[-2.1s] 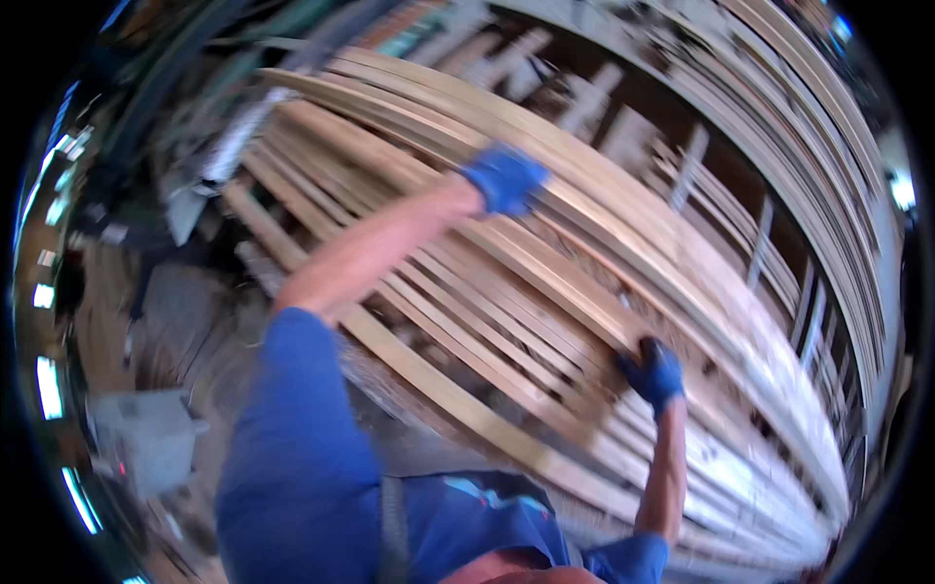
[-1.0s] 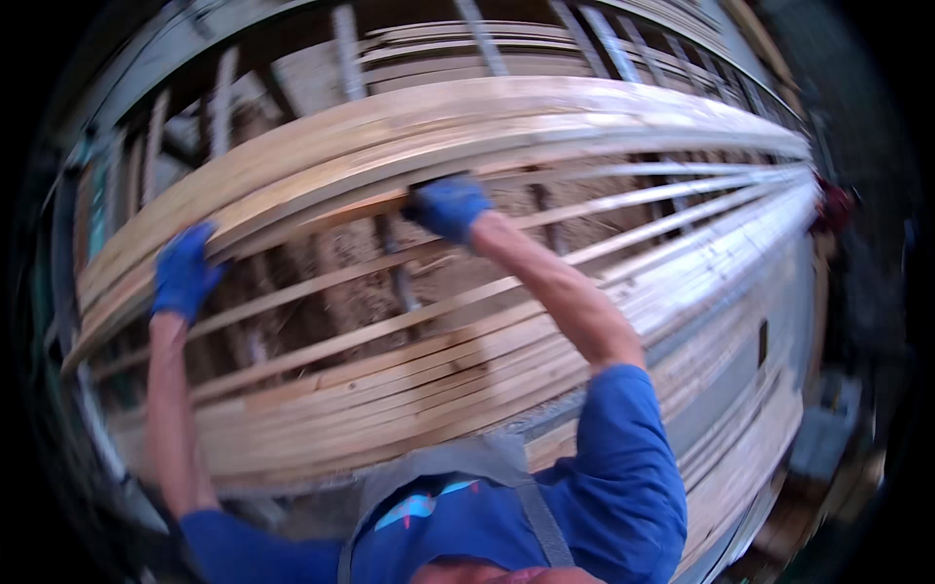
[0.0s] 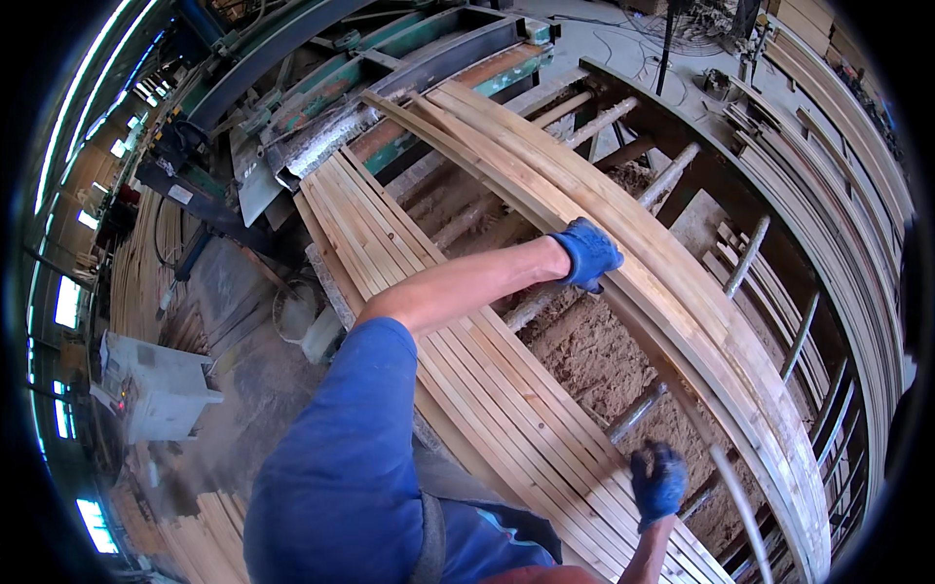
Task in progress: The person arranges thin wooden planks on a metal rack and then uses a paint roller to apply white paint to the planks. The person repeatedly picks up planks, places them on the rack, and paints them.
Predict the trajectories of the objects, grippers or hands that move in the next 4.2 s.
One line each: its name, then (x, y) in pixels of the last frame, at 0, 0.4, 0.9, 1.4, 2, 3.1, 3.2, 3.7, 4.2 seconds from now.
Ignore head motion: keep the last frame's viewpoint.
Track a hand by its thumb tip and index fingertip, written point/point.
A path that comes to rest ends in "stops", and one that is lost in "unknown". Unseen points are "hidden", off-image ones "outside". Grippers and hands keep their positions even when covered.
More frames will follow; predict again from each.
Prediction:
bunch of thin wooden planks: (628, 289) (663, 263) (613, 347) (695, 453) (633, 462) hidden hidden hidden hidden
row of side-by-side wooden planks: (497, 401) (497, 401) (497, 401) (497, 401) (615, 536) (439, 326) (431, 310) (344, 257) (340, 228)
thin wooden plank: (650, 350) (626, 333) (590, 395) (658, 502) hidden hidden hidden hidden hidden
left hand: (587, 287)/(597, 263) (622, 269)/(631, 237) (567, 333)/(582, 311) (556, 324)/(579, 305) (602, 369)/(596, 363) (328, 229)/(328, 222) (299, 209)/(303, 212) (316, 189)/(319, 206) (307, 163)/(304, 161)
right hand: (640, 456)/(652, 441) (677, 418)/(695, 396) (657, 455)/(662, 446) (670, 471)/(692, 466) (660, 495)/(656, 509) (628, 412)/(638, 409) (623, 402)/(634, 399) (566, 354)/(585, 345) (566, 358)/(587, 354)

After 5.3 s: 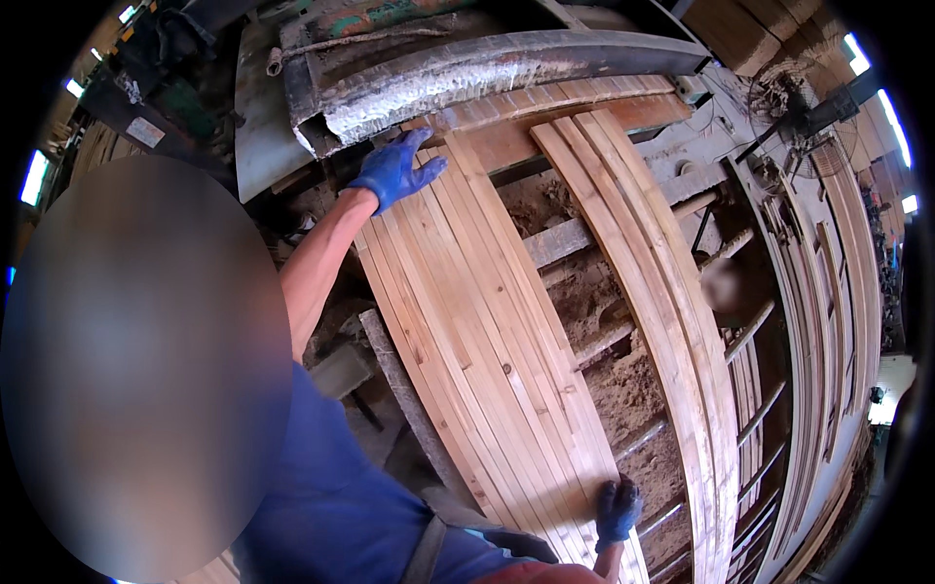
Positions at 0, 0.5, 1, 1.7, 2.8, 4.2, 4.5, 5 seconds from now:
row of side-by-side wooden planks: (504, 380) (561, 504) (559, 504) (583, 538) (583, 538) (566, 499) (578, 501) (593, 475)
thin wooden plank: hidden hidden hidden (640, 527) (646, 534) (624, 457) hidden hidden
left hand: (439, 165)/(424, 133) (475, 136)/(473, 120) unknown
right hand: (613, 484)/(620, 479) (629, 461)/(620, 471) (632, 462)/(621, 470) (604, 482)/(603, 474) (614, 494)/(629, 492) (632, 487)/(637, 478) (637, 487)/(640, 483) (656, 473)/(654, 473)

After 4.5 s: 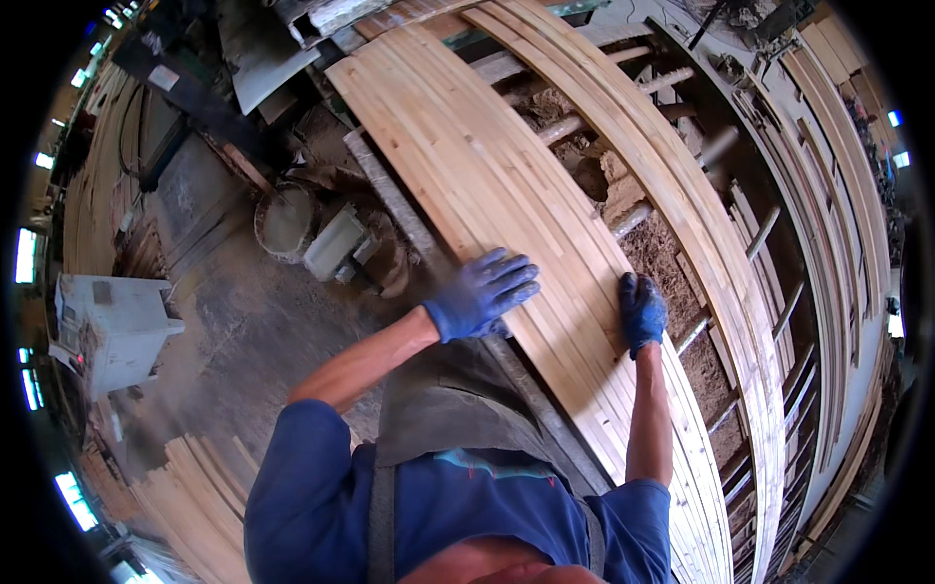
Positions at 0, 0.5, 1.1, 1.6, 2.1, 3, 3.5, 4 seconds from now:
box-shaped paint roller with handle: (335, 242) (335, 242) (335, 242) (335, 242) (308, 229) (651, 366) (517, 45) (527, 61)
row of side-by-side wooden planks: (570, 307) (573, 276) (504, 149) stops
left hand: (510, 329)/(537, 284) (523, 322)/(544, 284) (394, 379)/(394, 363) (314, 432)/(326, 435) (305, 418)/(318, 421) (354, 333)/(357, 341) (344, 271)/(350, 275) (371, 113)/(394, 119)
right hand: (627, 277)/(634, 286) (646, 269)/(649, 283) (632, 246)/(642, 239) (360, 267)/(373, 257) (330, 258)/(330, 248) (640, 409)/(639, 407) (523, 74)/(527, 82) (527, 86)/(534, 102)

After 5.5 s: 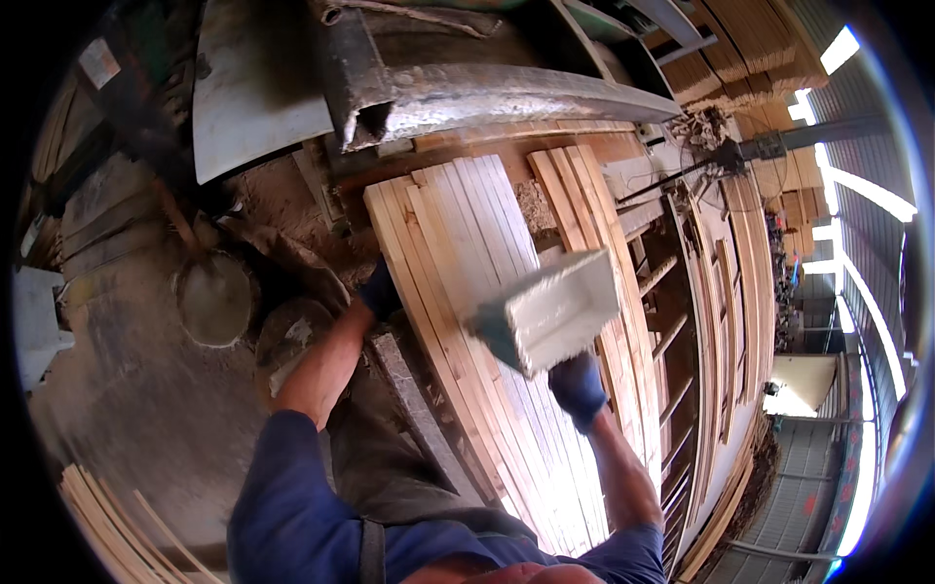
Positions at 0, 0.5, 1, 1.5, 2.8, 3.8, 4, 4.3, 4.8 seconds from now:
box-shaped paint roller with handle: (551, 312) (519, 223) (510, 312) (481, 243) (551, 156) (649, 511) (639, 518) (635, 512) (635, 506)
left hand: (403, 249)/(423, 242) (401, 243)/(428, 241) (367, 231)/(426, 237) (367, 232)/(422, 238) (253, 422)/(279, 426) (492, 476)/(485, 455) (499, 464)/(496, 442) (522, 466)/(512, 442) (541, 466)/(530, 442)
right hand: (554, 351)/(548, 348) (510, 266)/(510, 284) (517, 356)/(511, 352) (479, 309)/(477, 311) (545, 197)/(543, 203) (623, 530)/(621, 530) (610, 538)/(611, 537) (607, 535)/(611, 534) (609, 532)/(614, 528)

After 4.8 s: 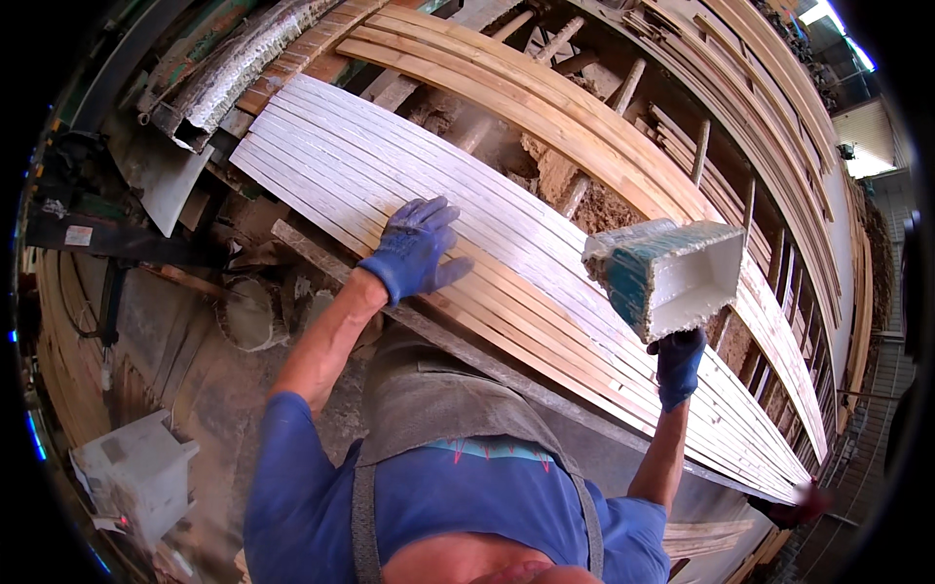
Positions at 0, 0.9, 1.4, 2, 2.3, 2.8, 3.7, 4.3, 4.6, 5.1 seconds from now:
box-shaped paint roller with handle: (669, 277) (654, 277) (276, 364) (320, 314) stops
long thin wooden plank: (348, 561) (348, 561) (348, 561) (348, 561) (348, 561) (348, 561) (382, 570) outside outside outside
left hand: (468, 262)/(445, 243) (468, 286)/(459, 255) (337, 413)/(331, 406) (428, 540)/(437, 537) (414, 529)/(425, 523) (363, 554)/(367, 544) (311, 521)/(328, 526) outside (303, 553)/(304, 544) (257, 487)/(262, 473)
right hand: (661, 330)/(663, 322) (651, 307)/(652, 302) (400, 338)/(396, 324) (370, 313)/(366, 304) (409, 286)/(398, 277) (308, 404)/(310, 402) (304, 515)/(299, 513) (294, 560)/(294, 551) (325, 559)/(328, 548) (447, 561)/(439, 558)

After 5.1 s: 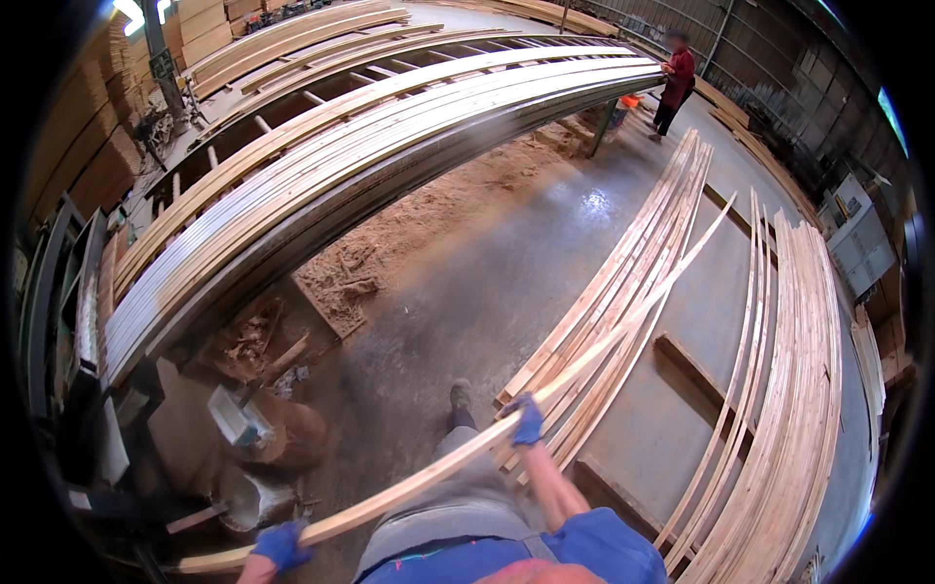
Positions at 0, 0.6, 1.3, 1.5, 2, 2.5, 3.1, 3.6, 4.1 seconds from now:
long thin wooden plank: (570, 374) (590, 224) (538, 136) (521, 97) (458, 62) (389, 36) (359, 42) (330, 134) (301, 160)
left hand: (319, 544)/(309, 529) (355, 457)/(356, 452) (336, 390)/(345, 380) (319, 351)/(328, 345) (285, 285)/(286, 270) (232, 259)/(228, 249) (213, 209)/(209, 213) (256, 158)/(251, 151) (275, 157)/(269, 161)
right hand: (524, 395)/(517, 404) (580, 307)/(578, 313) (558, 162)/(557, 174) (536, 106)/(537, 117) (475, 74)/(473, 79) (420, 86)/(419, 90) (391, 87)/(388, 93) (406, 82)/(403, 86) (391, 85)/(393, 87)

